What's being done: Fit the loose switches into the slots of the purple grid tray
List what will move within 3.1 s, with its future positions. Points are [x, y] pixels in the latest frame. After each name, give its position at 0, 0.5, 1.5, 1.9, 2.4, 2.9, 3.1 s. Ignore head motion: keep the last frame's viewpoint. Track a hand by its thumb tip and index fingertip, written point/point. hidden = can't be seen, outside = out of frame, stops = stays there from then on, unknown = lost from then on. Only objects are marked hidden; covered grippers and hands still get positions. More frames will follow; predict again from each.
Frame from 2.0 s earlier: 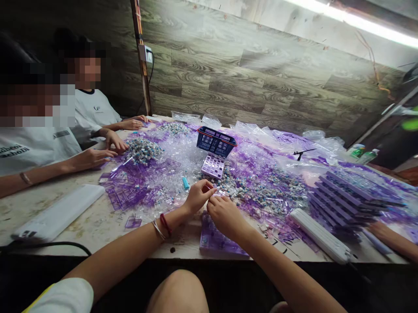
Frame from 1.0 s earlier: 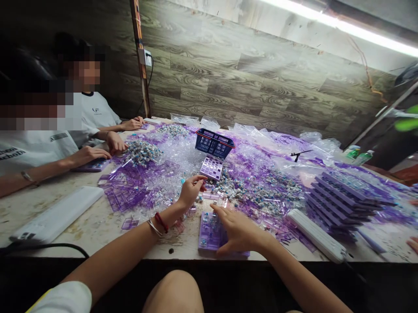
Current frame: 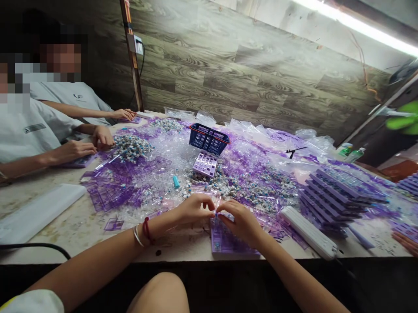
right hand: [220, 215]/[216, 213] [221, 214]/[216, 213] [228, 215]/[216, 219] [229, 216]/[217, 223] [226, 216]/[217, 222] [228, 225]/[213, 216] [249, 244]/[239, 202]

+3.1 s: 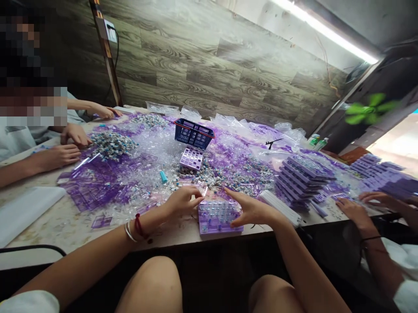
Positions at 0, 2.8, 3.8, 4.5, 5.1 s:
purple grid tray filled with switches: [220, 217] [308, 167] stops
purple grid tray with open slots: [191, 159] [191, 159] [194, 153] [197, 217] [201, 226]
left hand: [202, 198]/[202, 201] [194, 192]/[199, 188] [170, 173]/[170, 170] [189, 186]/[193, 185] [192, 207]/[200, 207]
right hand: [231, 225]/[221, 190] [227, 230]/[226, 221] [207, 159]/[208, 156] [187, 243]/[187, 227] [217, 191]/[216, 191]

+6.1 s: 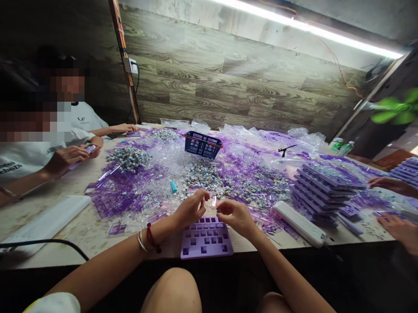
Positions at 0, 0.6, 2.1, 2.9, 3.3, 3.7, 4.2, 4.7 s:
left hand: [201, 207]/[209, 202] [198, 208]/[207, 208] [203, 213]/[208, 215] [204, 214]/[207, 217] [204, 213]/[207, 217] [211, 218]/[211, 215] [214, 220]/[212, 220] [214, 222]/[213, 216]
right hand: [219, 213]/[216, 211] [221, 222]/[217, 221] [216, 218]/[214, 220] [226, 196]/[223, 196] [224, 218]/[219, 215] [224, 219]/[219, 217] [226, 221]/[223, 221] [220, 219]/[218, 218]

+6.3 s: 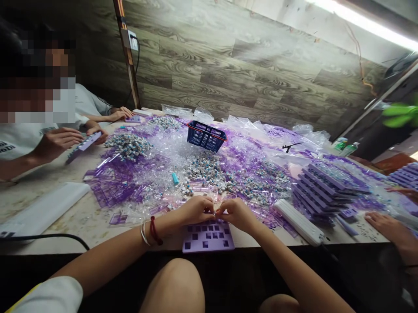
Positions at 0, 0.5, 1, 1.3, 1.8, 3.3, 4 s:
purple grid tray with open slots: [208, 234] [205, 225] [207, 228] [207, 228] [207, 228] [212, 228] [212, 228]
left hand: [215, 217]/[212, 217] [212, 210]/[210, 208] [212, 208]/[211, 210] [212, 208]/[210, 209] [213, 202]/[217, 194] [213, 210]/[217, 208] [214, 210]/[217, 208]
right hand: [218, 215]/[216, 217] [223, 194]/[215, 187] [226, 193]/[220, 194] [222, 195]/[220, 199] [218, 198]/[215, 197] [221, 210]/[215, 209] [220, 210]/[217, 209]

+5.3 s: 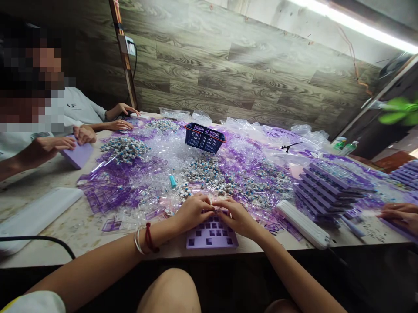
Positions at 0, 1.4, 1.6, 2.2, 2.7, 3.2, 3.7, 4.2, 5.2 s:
left hand: [214, 212]/[217, 212] [212, 214]/[210, 211] [213, 215]/[210, 212] [213, 216]/[211, 216] [215, 214]/[215, 216] [212, 216]/[209, 217] [216, 212]/[214, 210] [202, 196]/[210, 194] [210, 200]/[212, 195]
right hand: [219, 213]/[210, 207] [217, 212]/[214, 214] [218, 213]/[214, 215] [217, 214]/[215, 219] [217, 214]/[213, 217] [216, 214]/[210, 217] [224, 195]/[218, 194] [224, 196]/[219, 195] [213, 216]/[207, 215]

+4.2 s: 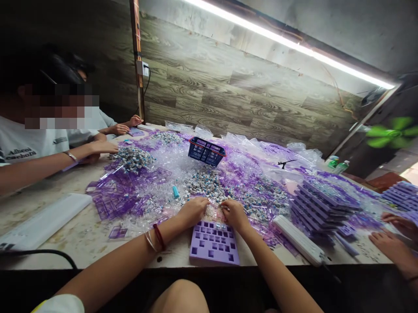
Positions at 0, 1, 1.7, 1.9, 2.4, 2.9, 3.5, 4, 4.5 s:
left hand: [204, 207]/[211, 206] [211, 211]/[214, 207] [210, 212]/[214, 207] [211, 210]/[214, 210] [211, 207]/[215, 202] [216, 219]/[214, 217] [217, 219]/[218, 217] [216, 220]/[218, 219] [216, 222]/[218, 223]
right hand: [224, 208]/[220, 207] [215, 227]/[209, 226] [214, 225]/[209, 226] [215, 225]/[208, 227] [228, 228]/[223, 227] [223, 220]/[218, 213] [220, 221]/[217, 219] [219, 221]/[215, 222] [219, 220]/[214, 223]

